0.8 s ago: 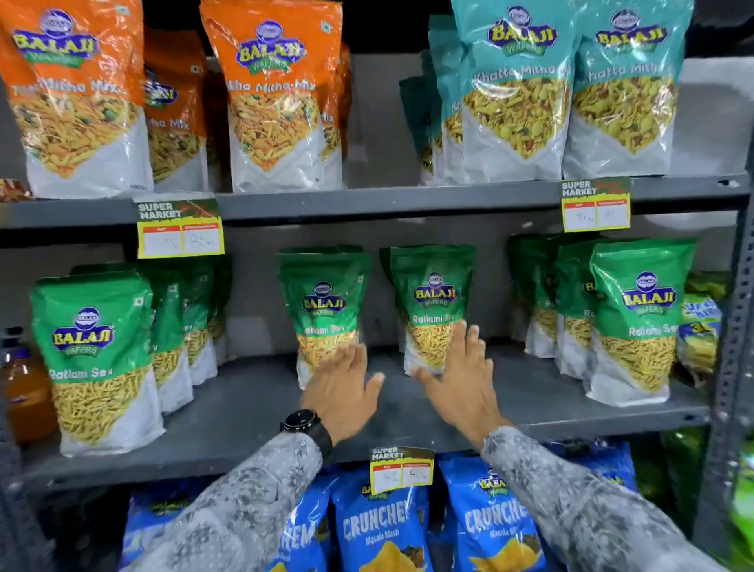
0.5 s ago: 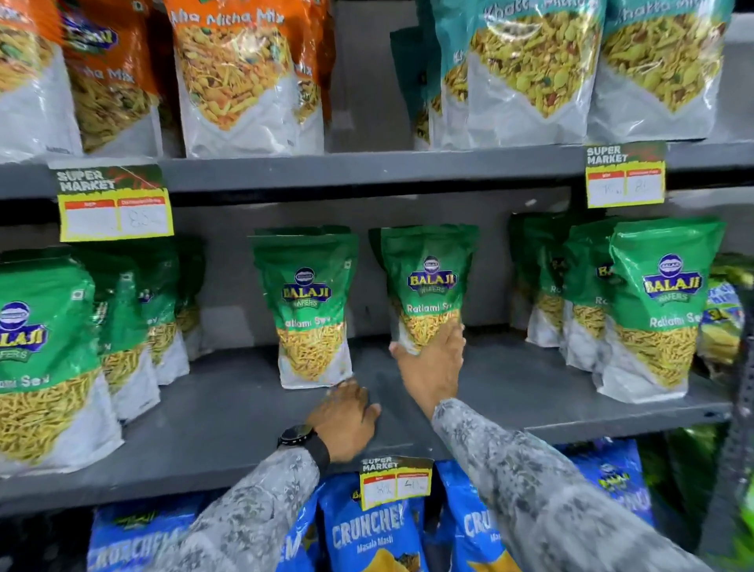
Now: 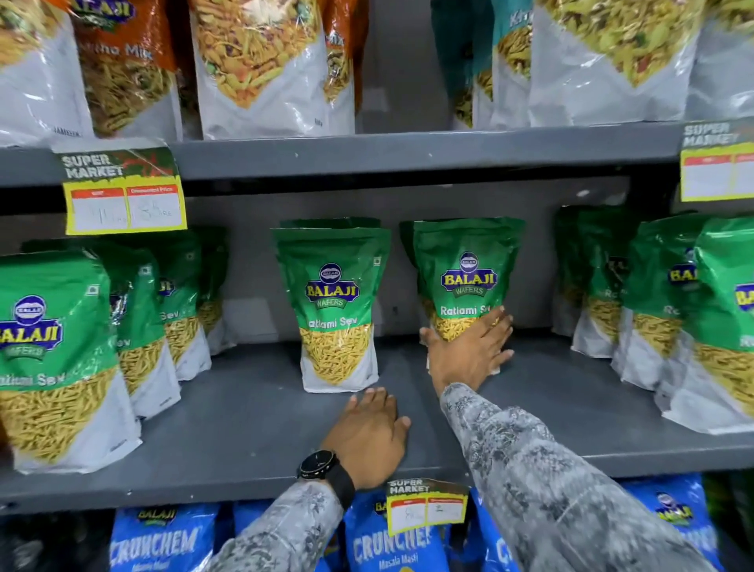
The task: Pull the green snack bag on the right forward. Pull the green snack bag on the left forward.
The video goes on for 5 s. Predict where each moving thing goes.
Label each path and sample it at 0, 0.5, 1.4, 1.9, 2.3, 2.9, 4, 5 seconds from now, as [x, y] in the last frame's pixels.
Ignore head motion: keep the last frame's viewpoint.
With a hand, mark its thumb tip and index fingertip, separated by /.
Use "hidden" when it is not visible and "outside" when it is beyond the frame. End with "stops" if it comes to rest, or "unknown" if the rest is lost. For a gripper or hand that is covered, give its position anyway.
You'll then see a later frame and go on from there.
green Balaji Ratlami Sev bag: [468, 294] [471, 299] [516, 332] stops
green Balaji Ratlami Sev bag: [333, 308] [333, 308] [333, 308] [333, 308] [333, 308] [333, 308] [324, 336] [305, 362]
left hand: [403, 417]/[390, 397] [405, 417]/[392, 395] [403, 417]/[393, 400] [403, 417]/[393, 407] [392, 407]/[381, 391] [258, 400]/[254, 386] [259, 404]/[254, 391] [259, 403]/[254, 399]
right hand: [418, 330]/[501, 314] [428, 337]/[500, 318] [466, 373]/[561, 346] [467, 376]/[565, 348] [458, 366]/[575, 335] [284, 353]/[374, 318] [276, 376]/[374, 351] [263, 417]/[389, 378]

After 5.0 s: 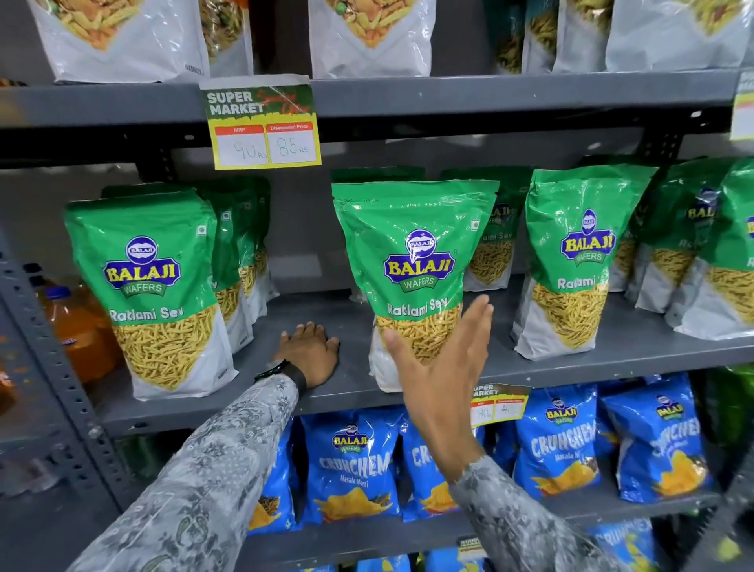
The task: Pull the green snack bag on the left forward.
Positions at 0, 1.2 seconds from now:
right hand: [387, 329]/[488, 294] [374, 327]/[451, 284]

